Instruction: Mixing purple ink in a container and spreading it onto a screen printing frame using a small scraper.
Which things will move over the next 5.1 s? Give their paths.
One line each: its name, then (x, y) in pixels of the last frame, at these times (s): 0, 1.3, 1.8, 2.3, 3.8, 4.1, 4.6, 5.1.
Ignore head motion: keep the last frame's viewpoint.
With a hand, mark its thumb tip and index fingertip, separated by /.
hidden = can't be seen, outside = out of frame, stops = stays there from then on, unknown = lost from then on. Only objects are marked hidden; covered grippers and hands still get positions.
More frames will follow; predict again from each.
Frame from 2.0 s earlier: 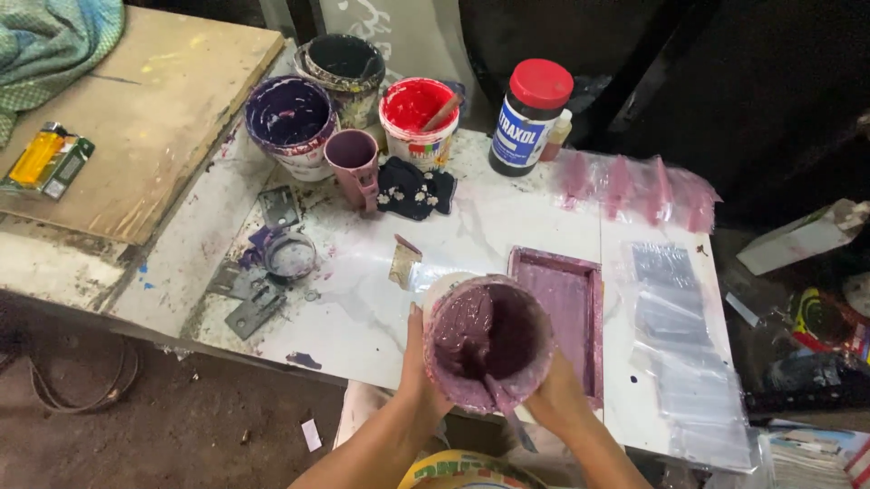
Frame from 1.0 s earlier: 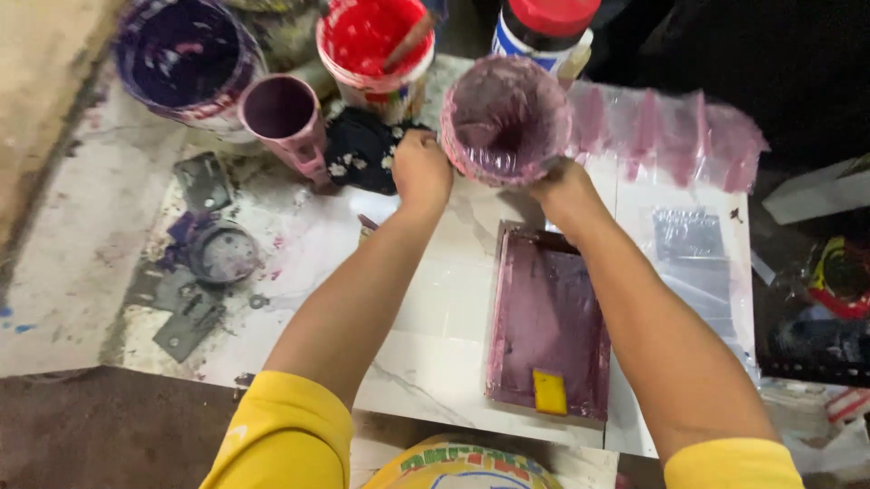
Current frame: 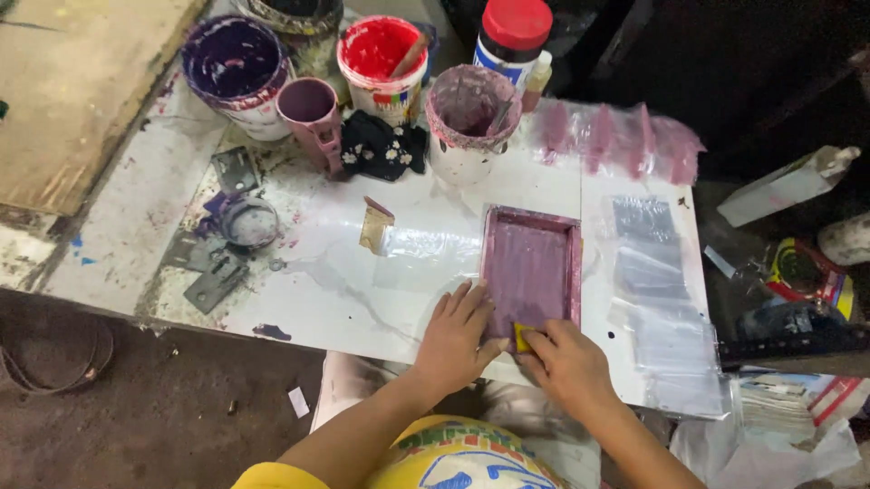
small yellow scraper: (525, 337) (531, 330) (546, 290) (533, 316) (523, 224) (530, 224) stops
right hand: (524, 356)/(526, 335) (546, 344)/(549, 350) (552, 304)/(557, 299) (535, 325)/(541, 329) (538, 234)/(538, 230) (544, 235)/(542, 232) (547, 225)/(548, 222) (547, 231)/(545, 230)

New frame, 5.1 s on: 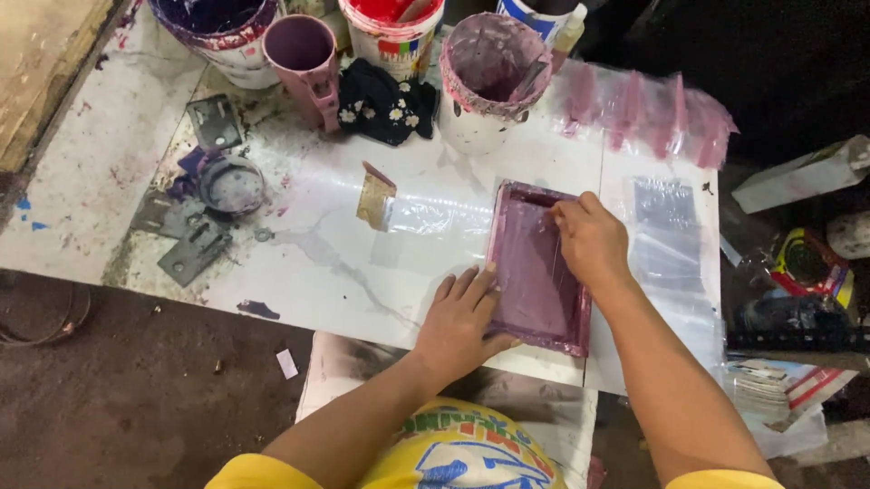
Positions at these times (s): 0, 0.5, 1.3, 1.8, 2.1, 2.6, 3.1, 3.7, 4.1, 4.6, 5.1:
small yellow scraper: (555, 213) (529, 209) (520, 308) (570, 237) (570, 222) (566, 231) (551, 283) (537, 306) (548, 228) (554, 210) (545, 244)
right hand: (560, 215)/(557, 214) (536, 211)/(535, 205) (531, 317)/(526, 316) (575, 243)/(578, 236) (575, 228)/(576, 223) (570, 234)/(566, 232) (557, 286)/(553, 279) (541, 310)/(537, 303) (553, 240)/(550, 232) (561, 217)/(560, 211) (551, 247)/(553, 247)

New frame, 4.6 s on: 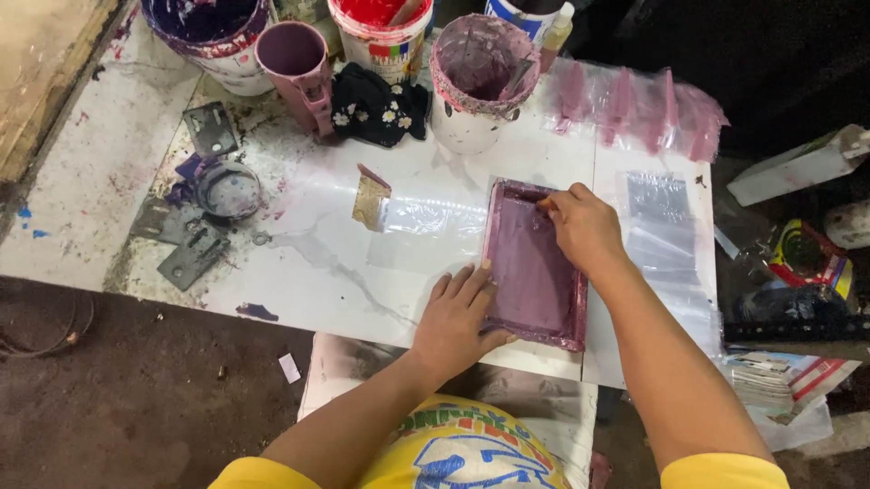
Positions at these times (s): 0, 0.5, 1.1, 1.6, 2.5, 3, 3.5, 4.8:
small yellow scraper: (546, 205) (538, 238) (531, 305) (538, 210) (544, 212) (532, 299) (536, 209) (531, 266)
right hand: (553, 211)/(552, 206) (544, 242)/(546, 241) (539, 308)/(536, 308) (543, 215)/(542, 213) (550, 218)/(551, 213) (542, 308)/(537, 303) (540, 215)/(541, 210) (537, 276)/(536, 276)

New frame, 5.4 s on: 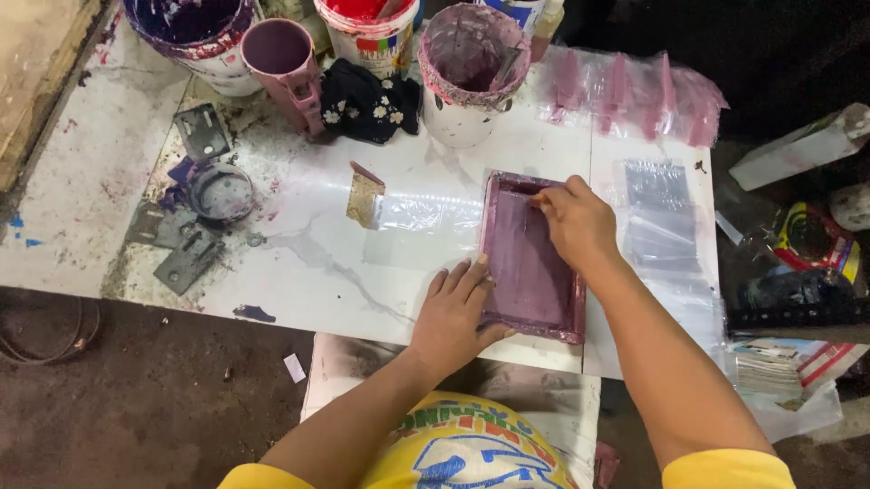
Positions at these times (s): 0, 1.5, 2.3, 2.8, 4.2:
small yellow scraper: (538, 201) (528, 257) (527, 218) (535, 305) (544, 212)
right hand: (543, 203)/(543, 199) (534, 268)/(530, 266) (530, 223)/(531, 221) (547, 306)/(537, 306) (545, 215)/(548, 208)

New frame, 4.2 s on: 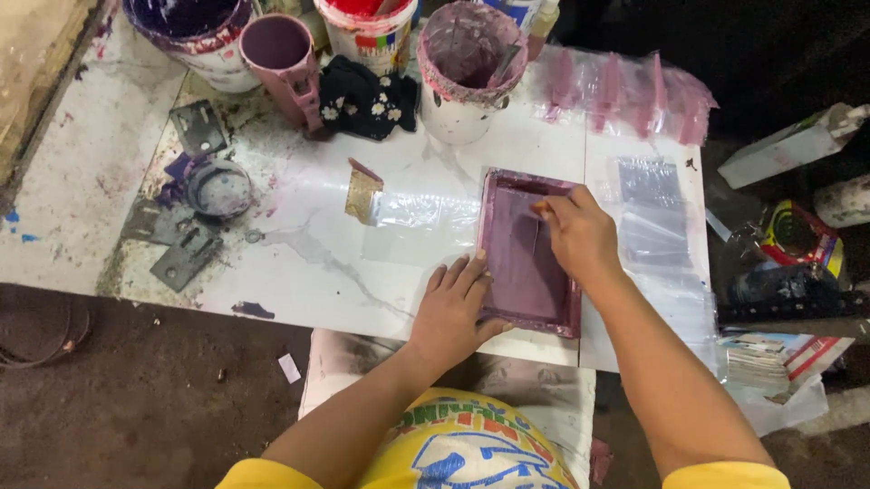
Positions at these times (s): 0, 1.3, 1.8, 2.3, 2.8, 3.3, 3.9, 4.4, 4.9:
small yellow scraper: (541, 208) (524, 245) (538, 243) (527, 257) (550, 237) (513, 259) (551, 214) (532, 305) (541, 199)
right hand: (542, 211)/(545, 204) (525, 249)/(524, 248) (539, 248)/(536, 242) (533, 263)/(528, 260) (551, 248)/(550, 239) (518, 267)/(516, 266) (554, 219)/(556, 212) (543, 314)/(533, 298) (540, 203)/(542, 200)

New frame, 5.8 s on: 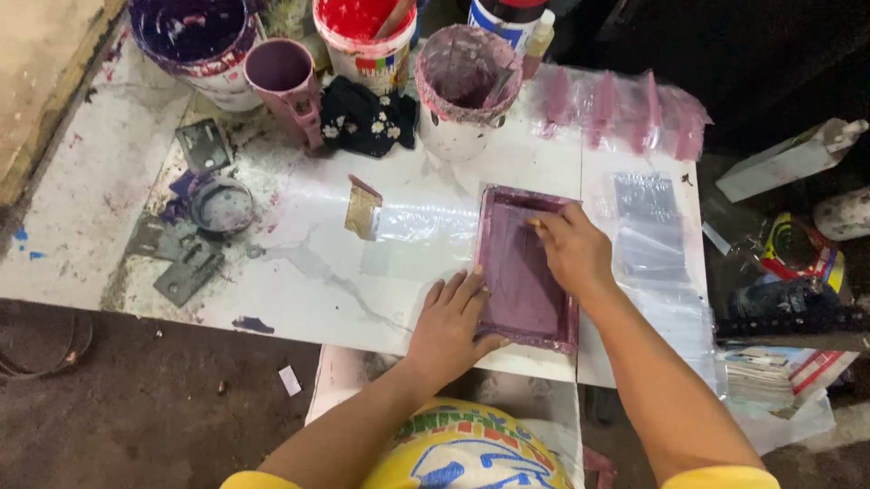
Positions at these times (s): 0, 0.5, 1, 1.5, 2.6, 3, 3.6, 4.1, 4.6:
small yellow scraper: (536, 223) (522, 291) (541, 228) (525, 280) (519, 297) (539, 230) (522, 316) (526, 214) (517, 319)
right hand: (538, 228)/(539, 222) (528, 301)/(521, 297) (541, 236)/(543, 229) (527, 285)/(524, 283) (529, 307)/(521, 304) (542, 234)/(542, 228) (530, 321)/(520, 313) (530, 218)/(531, 215) (527, 327)/(518, 323)

